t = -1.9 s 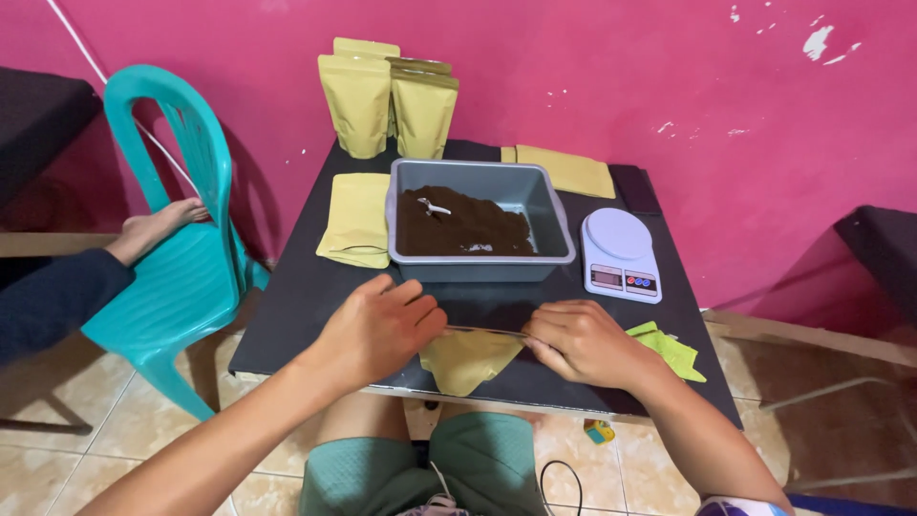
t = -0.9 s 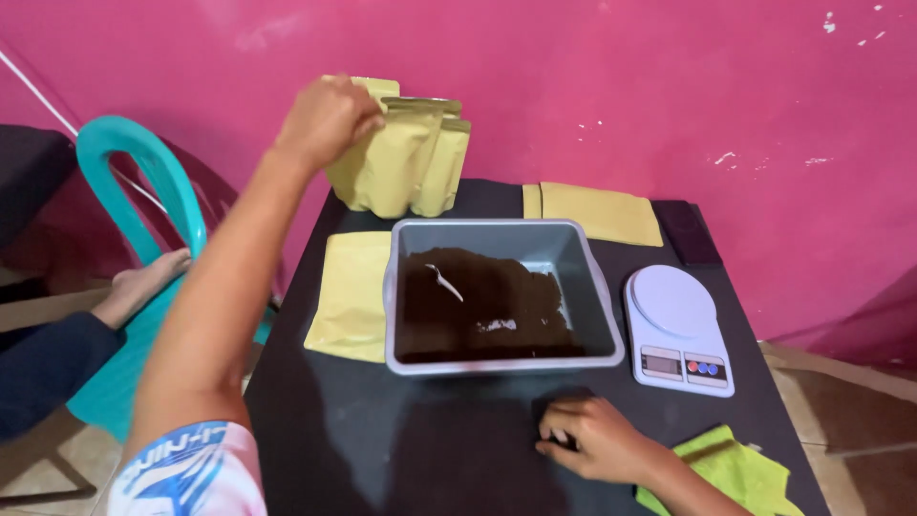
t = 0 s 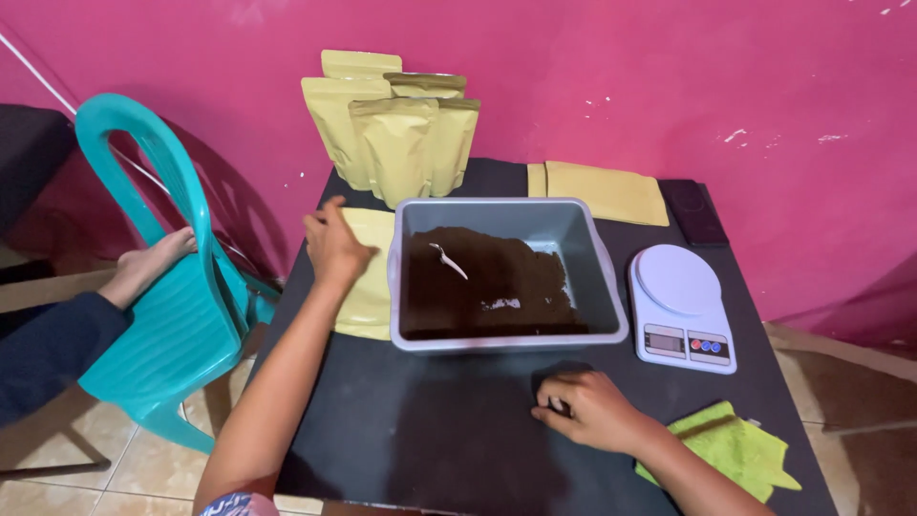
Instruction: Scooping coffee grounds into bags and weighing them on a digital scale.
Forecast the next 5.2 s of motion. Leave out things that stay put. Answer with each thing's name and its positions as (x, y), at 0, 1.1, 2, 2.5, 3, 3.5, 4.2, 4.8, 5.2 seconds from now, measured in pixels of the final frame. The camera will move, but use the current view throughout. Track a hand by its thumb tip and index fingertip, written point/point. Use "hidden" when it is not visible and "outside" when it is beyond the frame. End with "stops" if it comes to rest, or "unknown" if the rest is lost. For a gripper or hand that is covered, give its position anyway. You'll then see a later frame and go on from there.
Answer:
yellow foil-lined pouch: (364, 275) (479, 469) (487, 490) outside outside outside outside outside outside
left hand: (374, 250)/(339, 201) (405, 505)/(412, 493) outside outside outside outside outside outside outside
right hand: (540, 415)/(552, 413) (528, 450)/(540, 410) outside outside outside outside outside outside outside

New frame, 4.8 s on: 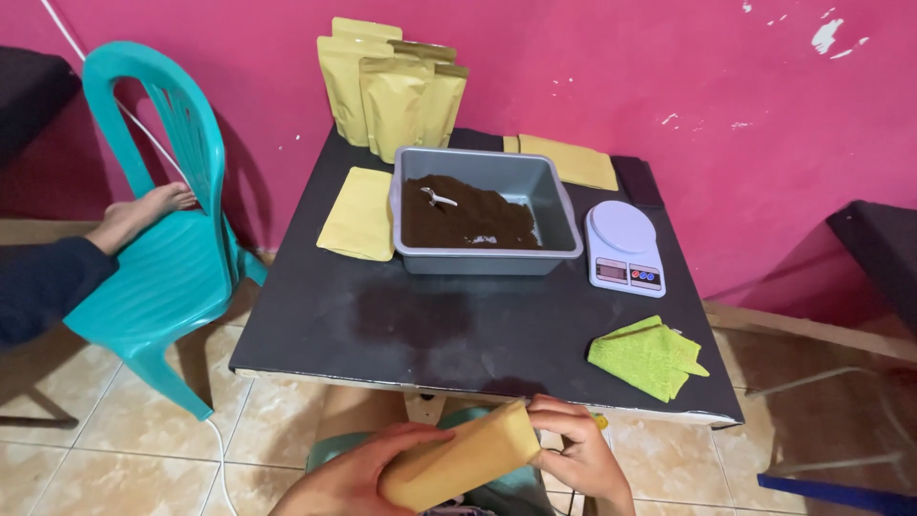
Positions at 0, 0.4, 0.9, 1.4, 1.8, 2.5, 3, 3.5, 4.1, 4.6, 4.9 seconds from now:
yellow foil-lined pouch: (461, 457) (474, 442) (476, 437) (457, 451) (464, 441) (356, 356) (368, 344) (369, 360) (375, 358) (341, 342) (331, 279)
gray plastic tub of coffee grounds: (483, 211) (483, 211) (483, 211) (483, 211) (483, 211) (483, 211) (489, 245) (496, 263) stops
white plastic spoon: (440, 198) (440, 198) (440, 198) (440, 198) (440, 198) (440, 198) (440, 198) (447, 243) (468, 258) (457, 243) (453, 247)
left hand: outside/(452, 441) (425, 484)/(451, 430) (431, 497)/(455, 438) (471, 501)/(464, 398) (475, 463)/(476, 390) (335, 335)/(358, 304) (339, 320)/(374, 299) (343, 328)/(374, 314) (355, 323)/(373, 309) (318, 321)/(338, 286) (371, 305)/(324, 226)
right hand: (527, 461)/(516, 436) (523, 455)/(516, 456) (530, 441)/(525, 445) (477, 480)/(487, 469) (487, 467)/(497, 463) (508, 305)/(527, 285) (501, 310)/(492, 291) (478, 253)/(473, 248) (480, 242)/(486, 241) (468, 228)/(473, 229) (460, 235)/(464, 237)

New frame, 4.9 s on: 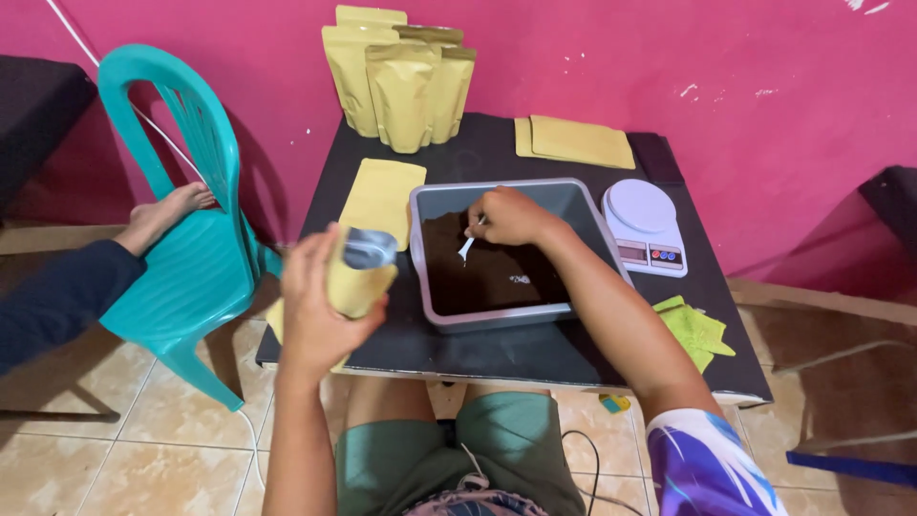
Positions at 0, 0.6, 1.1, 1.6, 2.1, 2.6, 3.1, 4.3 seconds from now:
yellow foil-lined pouch: (348, 284) (396, 293) stops
white plastic spoon: (468, 245) (492, 214) (481, 211) (484, 215) (484, 247) (482, 256) (499, 216) (495, 222)
left hand: (389, 307)/(338, 231) (431, 316)/(406, 239) (442, 313)/(413, 236) (442, 310)/(402, 235) (443, 308)/(395, 245) stops
right hand: (475, 232)/(478, 233) (513, 200)/(513, 203) (493, 200)/(492, 200) (503, 201)/(514, 202) (496, 234)/(497, 238) (478, 250)/(481, 249) (521, 195)/(517, 196) (504, 210)/(510, 204)

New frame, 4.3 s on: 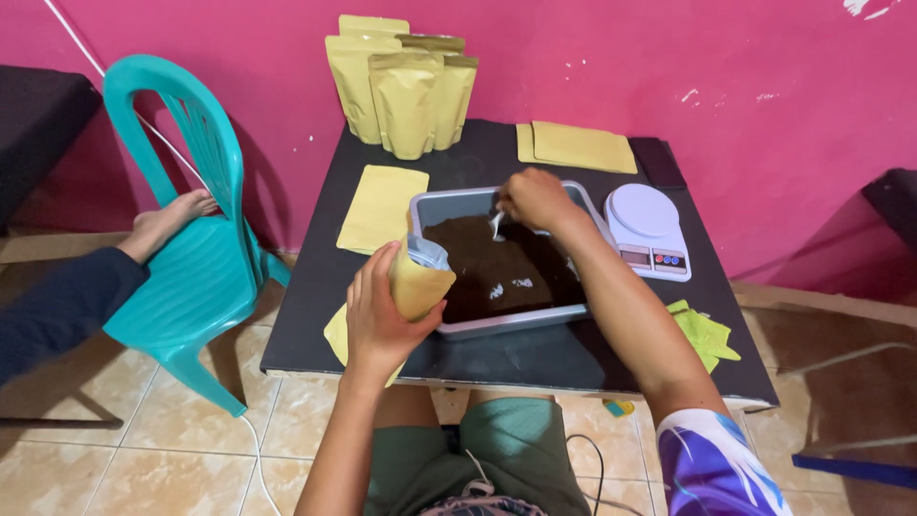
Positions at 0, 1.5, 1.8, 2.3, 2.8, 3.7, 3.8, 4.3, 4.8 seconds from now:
white plastic spoon: (497, 221) (484, 247) (473, 234) (471, 213) (478, 240) (487, 265) (489, 245) (477, 243) (497, 218)
right hand: (506, 208)/(512, 202) (497, 227)/(496, 229) (484, 216)/(485, 216) (482, 205)/(487, 205) (485, 226)/(488, 225) (489, 253)/(490, 251) (498, 232)/(501, 232) (484, 230)/(487, 228) (508, 201)/(506, 202)

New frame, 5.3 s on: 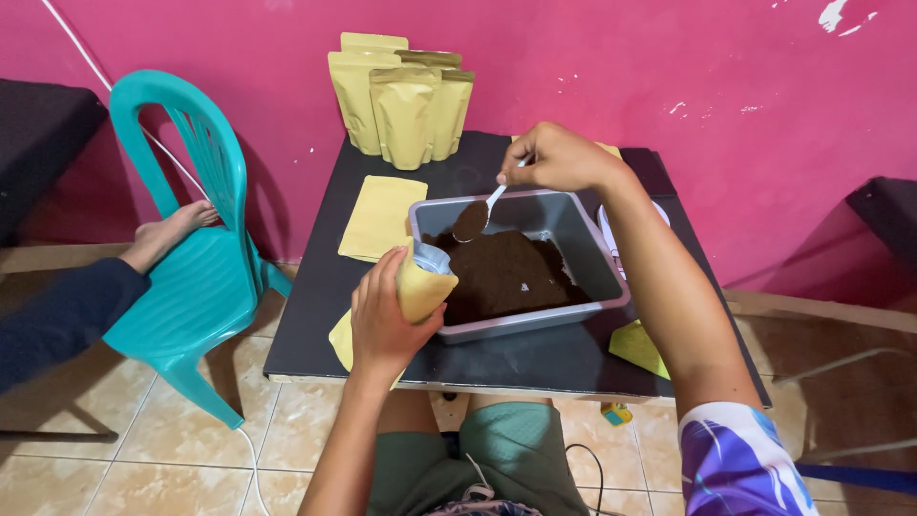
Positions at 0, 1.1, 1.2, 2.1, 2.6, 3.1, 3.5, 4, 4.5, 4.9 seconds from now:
yellow foil-lined pouch: (410, 298) (394, 293) (387, 294) (386, 297) (393, 298) (395, 301) stops
white plastic spoon: (489, 204) (528, 225) (551, 228) (559, 228) (488, 235) (554, 236) (544, 227) (567, 238) (551, 231) (589, 293)
left hand: (446, 308)/(405, 249) (435, 299)/(381, 253) (427, 296)/(363, 254) (441, 325)/(360, 285) (441, 327)/(367, 286) (442, 331)/(370, 286) (442, 331)/(372, 288) stops
right hand: (513, 180)/(507, 184) (547, 205)/(555, 198) (563, 208)/(571, 197) (577, 223)/(580, 223) (504, 235)/(502, 231) (573, 245)/(578, 244) (568, 238)/(567, 234) (586, 240)/(588, 245) (575, 227)/(572, 230) (606, 292)/(612, 288)

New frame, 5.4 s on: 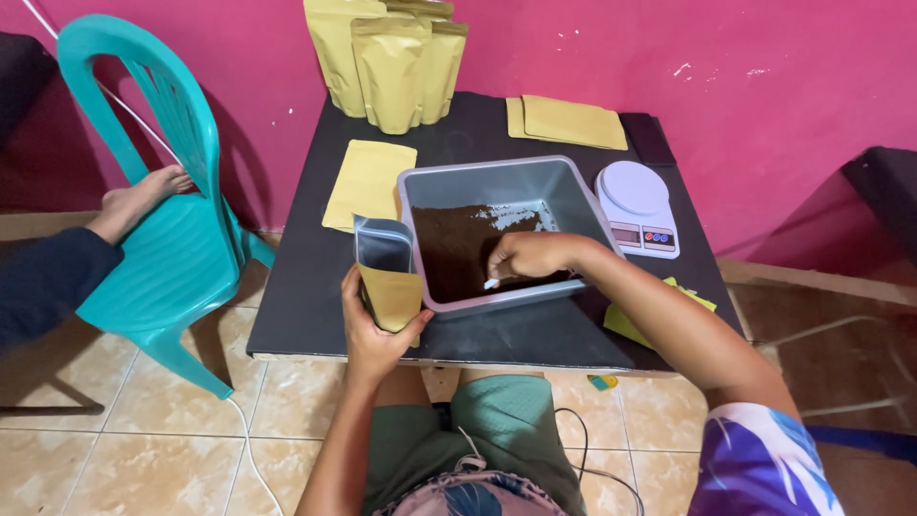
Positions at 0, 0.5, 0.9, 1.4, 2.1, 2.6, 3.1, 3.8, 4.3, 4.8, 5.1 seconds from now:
white plastic spoon: (493, 282) (495, 240) (496, 252) (516, 287) (504, 215) (491, 235) (469, 234) (475, 226) (485, 253) (472, 269) (498, 218)
right hand: (500, 271)/(498, 286) (522, 241)/(528, 244) (522, 259)/(523, 255) (522, 280)/(538, 284) (521, 225)/(528, 227) (505, 260)/(522, 256) (492, 234)/(503, 238) (496, 224)/(504, 224) (510, 249)/(513, 252) (475, 265)/(480, 277) (506, 223)/(513, 223)

